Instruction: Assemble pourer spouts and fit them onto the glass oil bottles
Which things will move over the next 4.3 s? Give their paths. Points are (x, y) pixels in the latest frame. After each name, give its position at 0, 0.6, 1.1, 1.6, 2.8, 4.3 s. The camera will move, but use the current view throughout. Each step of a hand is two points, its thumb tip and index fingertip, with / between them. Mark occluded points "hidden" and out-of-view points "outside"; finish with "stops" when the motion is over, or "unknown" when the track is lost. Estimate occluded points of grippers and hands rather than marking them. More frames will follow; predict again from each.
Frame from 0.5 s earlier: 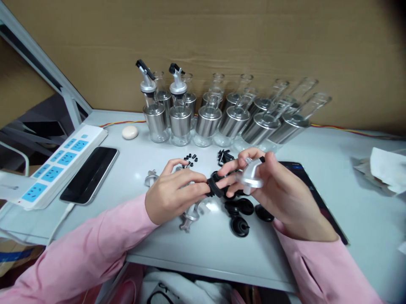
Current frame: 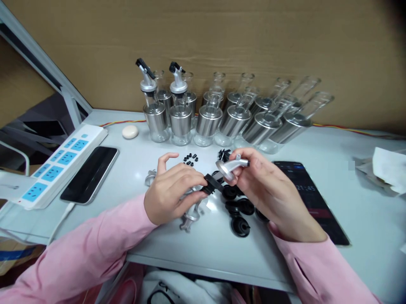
silver pourer spout: (228, 168) (225, 172) (224, 177) (222, 178) hidden (204, 174)
left hand: (206, 189)/(205, 186) (207, 189)/(205, 186) (209, 199)/(220, 175) (210, 198)/(217, 178) (202, 188)/(213, 167) (200, 192)/(210, 172)
right hand: (249, 159)/(234, 159) (240, 162)/(227, 164) (236, 165)/(225, 169) (234, 167)/(223, 169) (219, 166)/(213, 165) (211, 191)/(205, 175)

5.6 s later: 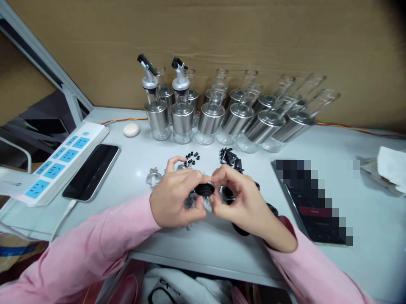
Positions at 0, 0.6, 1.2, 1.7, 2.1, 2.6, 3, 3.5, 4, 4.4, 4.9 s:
black ribbed stopper: (204, 189) (207, 182) (205, 186) (206, 187) (206, 186) (206, 186) (204, 184) (204, 185) (213, 187) (211, 188) (208, 191)
left hand: (201, 195)/(209, 186) (204, 189)/(211, 176) (202, 192)/(209, 180) (204, 192)/(210, 183) (204, 190)/(210, 181) (204, 194)/(212, 180) (202, 192)/(209, 179) (204, 193)/(211, 179) (207, 187)/(209, 180) (211, 189)/(216, 179) (206, 191)/(217, 184)
right hand: (211, 196)/(214, 189) (208, 186)/(208, 180) (206, 189)/(215, 189) (208, 189)/(217, 192) (208, 186)/(215, 190) (209, 185)/(214, 188) (206, 183)/(211, 187) (206, 191)/(205, 179) (208, 193)/(219, 182) (208, 193)/(220, 188) (249, 157)/(241, 157)

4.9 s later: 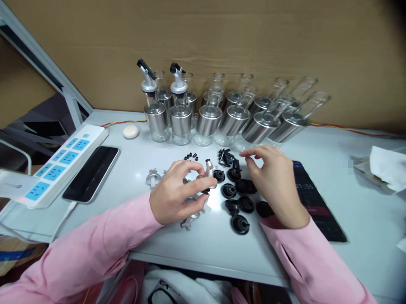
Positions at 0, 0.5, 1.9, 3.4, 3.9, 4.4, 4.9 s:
silver pourer spout: (209, 172) (207, 172) (197, 173) (201, 186) (199, 187) (202, 193) (200, 188)
black spout flip lever: hidden hidden (211, 173) (206, 188) (208, 189) (218, 206) (218, 206)
left hand: (204, 190)/(215, 184) (200, 188)/(213, 184) (188, 185)/(200, 182) (214, 204)/(202, 187) (214, 209)/(201, 189) (216, 208)/(202, 193) (204, 187)/(201, 186)
right hand: (246, 158)/(238, 157) (228, 162)/(230, 164) (220, 173)/(217, 176) (212, 184)/(210, 179) (215, 186)/(213, 181) (212, 187)/(209, 182) (224, 195)/(214, 196)

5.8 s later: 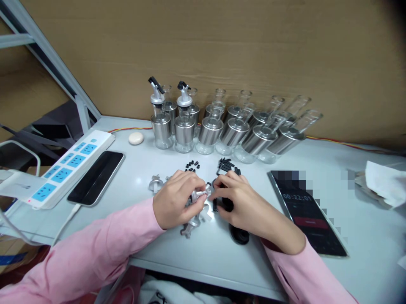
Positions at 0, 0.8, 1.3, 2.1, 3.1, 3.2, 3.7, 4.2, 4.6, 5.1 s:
black spout flip lever: (215, 205) (222, 175) (214, 188) (208, 196) (209, 195) (209, 195) (206, 195) (204, 197) (206, 192) (211, 195)
left hand: (204, 193)/(205, 193) (205, 191)/(206, 190) (203, 188)/(214, 169) (202, 196)/(213, 189) (218, 214)/(213, 187) (217, 212)/(213, 185) (219, 218)/(214, 187) (212, 204)/(216, 191) (218, 217)/(204, 186) (217, 217)/(203, 188)
right hand: (221, 203)/(210, 205) (224, 180)/(227, 183) (212, 194)/(218, 196) (209, 193)/(212, 184) (208, 191)/(209, 188) (209, 190)/(209, 188) (206, 194)/(206, 187) (206, 198)/(212, 192) (206, 193)/(210, 191) (212, 184)/(214, 182)

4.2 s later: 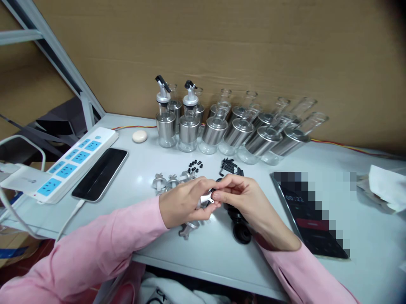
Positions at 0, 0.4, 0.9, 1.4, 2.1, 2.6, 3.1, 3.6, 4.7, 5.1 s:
silver pourer spout: (206, 198) (203, 194) (203, 192) (205, 198) (206, 203) (206, 205) (204, 203) (203, 203) (206, 209) (211, 199)
black spout flip lever: (212, 195) (212, 189) (216, 192) (212, 199) (211, 202) (210, 202) (209, 203) (210, 203) (210, 196) (214, 191)
left hand: (216, 203)/(221, 190) (223, 215)/(208, 186) (222, 215)/(207, 187) (223, 224)/(208, 196) (223, 209)/(209, 201) (213, 203)/(211, 203) (217, 204)/(214, 197) (215, 208)/(213, 198) (227, 231)/(221, 192) (223, 214)/(221, 186)
right hand: (211, 197)/(216, 192) (211, 192)/(214, 190) (217, 183)/(219, 181) (210, 189)/(213, 193) (211, 198)/(212, 195) (211, 195)/(212, 199) (212, 197)/(213, 196) (212, 199)/(213, 196) (216, 192)/(224, 202) (218, 186)/(218, 187)

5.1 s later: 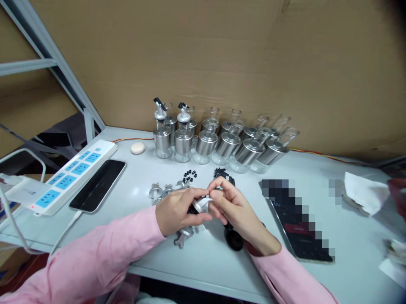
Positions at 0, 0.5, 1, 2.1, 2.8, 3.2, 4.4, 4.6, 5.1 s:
silver pourer spout: (202, 205) (202, 203) (203, 202) (200, 203) (201, 212) (213, 209) hidden hidden (237, 140)
black ribbed stopper: (192, 209) (193, 207) (192, 206) (191, 208) hidden hidden hidden hidden (233, 157)
black spout flip lever: (205, 198) (209, 192) (208, 192) (210, 193) (213, 203) (213, 193) hidden hidden (244, 114)
glass oil bottle with steel sleeve: (206, 144) (206, 144) (206, 144) (206, 144) (206, 144) (206, 144) (195, 212) (195, 221) (194, 224)
left hand: (212, 218)/(211, 193) (215, 223)/(204, 188) (212, 218)/(204, 190) (207, 217)/(197, 198) (206, 219)/(200, 209) (208, 216)/(206, 208) (181, 262)/(212, 230) (175, 275)/(214, 242) (170, 262)/(216, 245)
right hand: (208, 193)/(209, 194) (207, 198)/(214, 195) (205, 200)/(209, 193) (204, 204)/(209, 192) (204, 204)/(212, 200) (212, 195)/(209, 192) (210, 139)/(216, 155) (245, 95)/(226, 122) (248, 94)/(214, 127)

